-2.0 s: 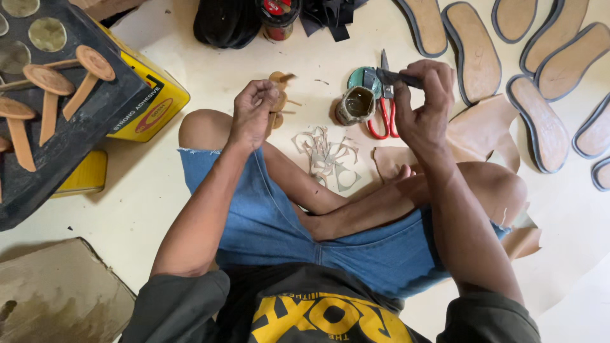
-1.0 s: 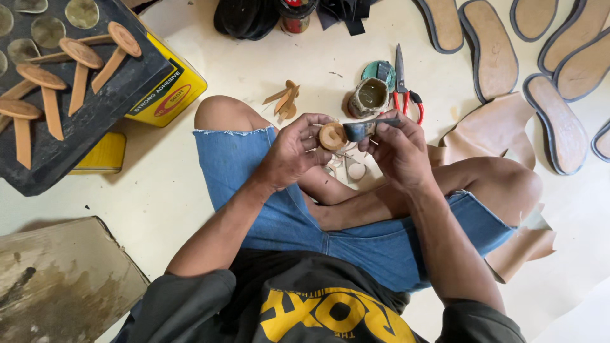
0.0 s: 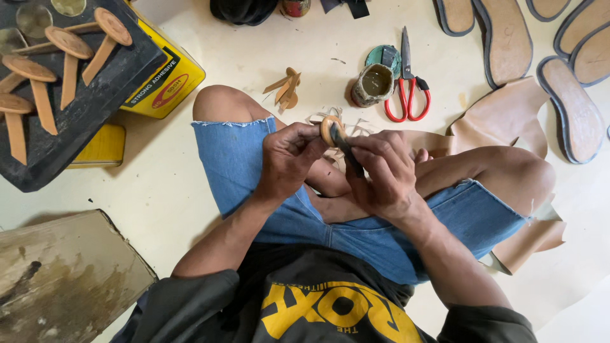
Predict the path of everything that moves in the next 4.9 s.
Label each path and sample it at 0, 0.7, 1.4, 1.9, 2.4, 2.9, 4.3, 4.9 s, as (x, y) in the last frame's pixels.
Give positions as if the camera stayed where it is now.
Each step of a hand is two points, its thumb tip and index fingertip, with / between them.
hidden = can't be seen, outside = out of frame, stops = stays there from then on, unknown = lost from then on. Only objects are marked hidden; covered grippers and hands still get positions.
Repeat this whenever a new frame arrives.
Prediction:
dark glue brush: (347, 151) (371, 126) (375, 135) (370, 162) (333, 163) (388, 119) (353, 163) (361, 159)
tan leather disc with straps: (331, 131) (342, 143) (347, 153) (324, 126) (337, 104) (341, 120) (341, 157) (334, 156)
left hand: (331, 137)/(331, 130) (335, 146)/(336, 141) (344, 148)/(345, 150) (314, 121)/(315, 129) (351, 136)/(349, 122) (334, 130)/(337, 130) (332, 150)/(326, 161) (329, 145)/(314, 159)
right hand: (344, 153)/(350, 154) (377, 126)/(379, 125) (377, 138)/(373, 127) (378, 164)/(368, 158) (338, 163)/(334, 154) (391, 119)/(393, 114) (362, 159)/(354, 159) (371, 157)/(358, 150)

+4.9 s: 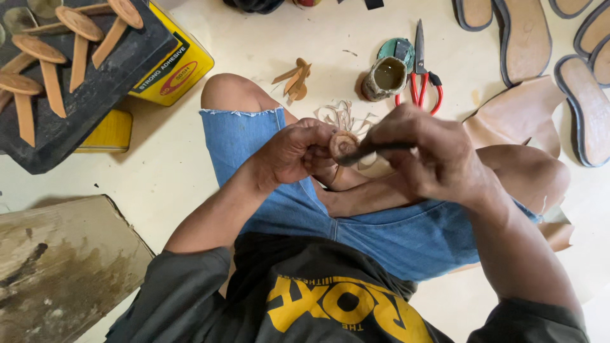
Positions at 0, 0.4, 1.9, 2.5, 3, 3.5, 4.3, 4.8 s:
dark glue brush: (374, 150) (358, 161) (386, 112) (349, 162) (358, 157) (392, 119) (372, 131) (363, 166)
tan leather disc with straps: (344, 147) (341, 142) (349, 119) (329, 86) (332, 105) (341, 120) (350, 137) (338, 140)
left hand: (340, 135)/(323, 149) (344, 134)/(326, 147) (342, 125)/(345, 131) (340, 105)/(337, 94) (326, 108)/(341, 103) (334, 125)/(336, 119) (346, 132)/(347, 135) (333, 129)/(322, 144)
right hand: (384, 147)/(371, 140) (360, 159)/(352, 155) (388, 112)/(392, 109) (354, 163)/(348, 158) (362, 157)/(355, 154) (394, 124)/(402, 115) (370, 128)/(372, 121) (371, 165)/(358, 156)

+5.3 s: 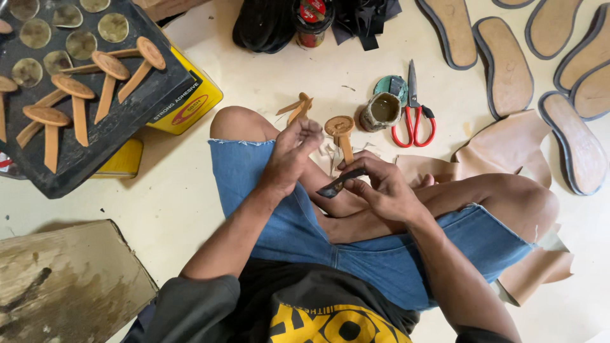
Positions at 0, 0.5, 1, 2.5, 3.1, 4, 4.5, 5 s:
dark glue brush: (341, 182) (360, 174) (375, 156) (373, 168) (472, 131) (430, 150) (448, 129) (510, 97)
tan leather disc with straps: (339, 127) (327, 132) (353, 158) (342, 152) (204, 137) (13, 155) (13, 157) (19, 153)
left hand: (321, 136)/(321, 128) (333, 147)/(327, 141) (346, 160)/(350, 163) (343, 159)/(345, 161) (193, 165)/(194, 158) (19, 178)/(10, 176) (19, 186)/outside (95, 207)/(141, 177)
right hand: (345, 183)/(340, 176) (361, 175)/(357, 171) (376, 154)/(378, 148) (382, 171)/(384, 165) (481, 136)/(474, 141) (428, 161)/(435, 159) (440, 158)/(445, 171) (520, 112)/(522, 116)

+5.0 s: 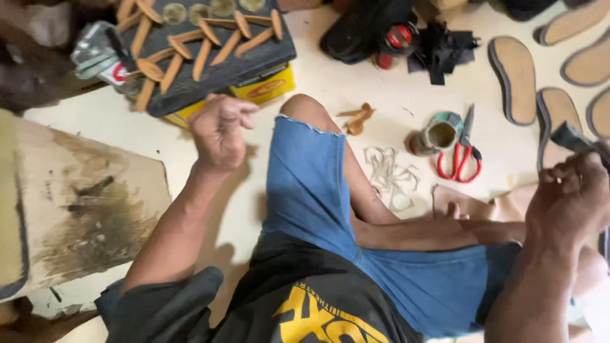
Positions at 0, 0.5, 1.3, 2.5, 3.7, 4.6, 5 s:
dark glue brush: (578, 143) (514, 155) (470, 135) (475, 155) (428, 177) (409, 193) (390, 204)
tan leather disc with straps: (362, 114) (364, 117) (374, 120) (390, 146) (398, 190) (381, 181) (379, 127)
left hand: (232, 113)/(256, 111) (365, 123)/(363, 118) (377, 124)/(375, 120) (382, 156)/(384, 148) (388, 183)/(389, 184) (370, 179)/(363, 179) (378, 142)/(376, 135)
right hand: (583, 159)/(586, 161) (522, 161)/(525, 156) (470, 145)/(466, 135) (477, 158)/(477, 148) (429, 177)/(431, 164) (414, 192)/(406, 181) (396, 207)/(387, 198)

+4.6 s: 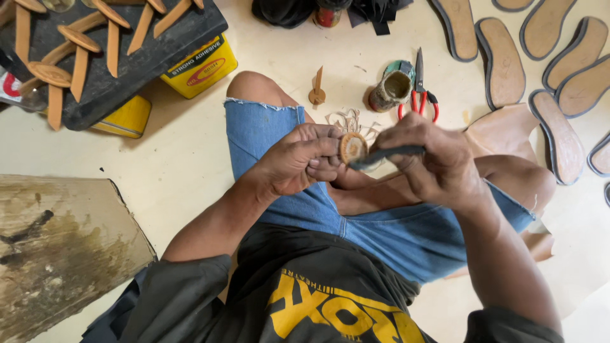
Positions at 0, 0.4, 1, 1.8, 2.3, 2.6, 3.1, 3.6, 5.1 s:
dark glue brush: (385, 155) (367, 170) (370, 171) (407, 83) (427, 85) (414, 103) (393, 125) (391, 148) (400, 138)
tan leather disc with straps: (353, 148) (341, 92) (366, 104) (323, 121) (343, 108) (345, 113) (366, 132) (364, 140) (360, 127)
left hand: (342, 149)/(335, 151) (342, 108)/(338, 102) (332, 105)/(332, 103) (323, 132)/(321, 120) (339, 120)/(336, 109) (339, 120)/(340, 119) (358, 132)/(364, 130) (361, 141)/(364, 141) (358, 129)/(358, 128)
right hand: (390, 153)/(380, 144) (374, 171)/(363, 164) (378, 172)/(370, 163) (397, 86)/(402, 83) (425, 88)/(425, 84) (412, 107)/(412, 98) (395, 127)/(393, 120) (389, 147)/(385, 137) (408, 138)/(408, 130)

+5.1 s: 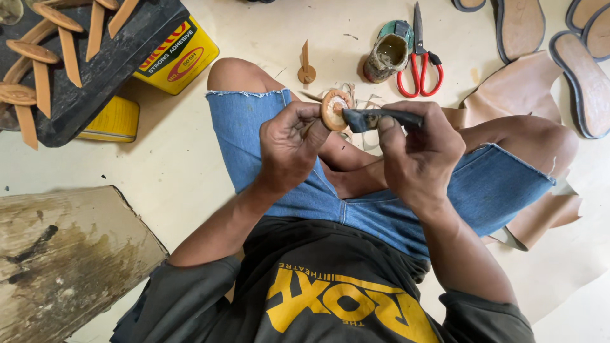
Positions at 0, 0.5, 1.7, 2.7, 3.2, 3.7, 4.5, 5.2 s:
dark glue brush: (381, 118) (378, 119) (369, 122) (363, 128) (368, 118) (397, 136) (346, 156) (369, 113)
tan leather disc with straps: (335, 111) (335, 118) (334, 122) (340, 126) (344, 134) (322, 125) (320, 80) (348, 115)
left hand: (334, 113)/(334, 112) (331, 123)/(328, 120) (332, 128)/(330, 132) (329, 126)/(332, 130) (337, 138)/(337, 133) (315, 124)/(311, 134) (332, 95)/(328, 89) (337, 117)/(343, 122)
right hand: (390, 117)/(389, 108) (385, 116)/(387, 107) (371, 118)/(375, 112) (365, 128)/(368, 123) (375, 112)/(368, 105) (400, 142)/(390, 128) (351, 157)/(340, 151) (374, 114)/(372, 108)

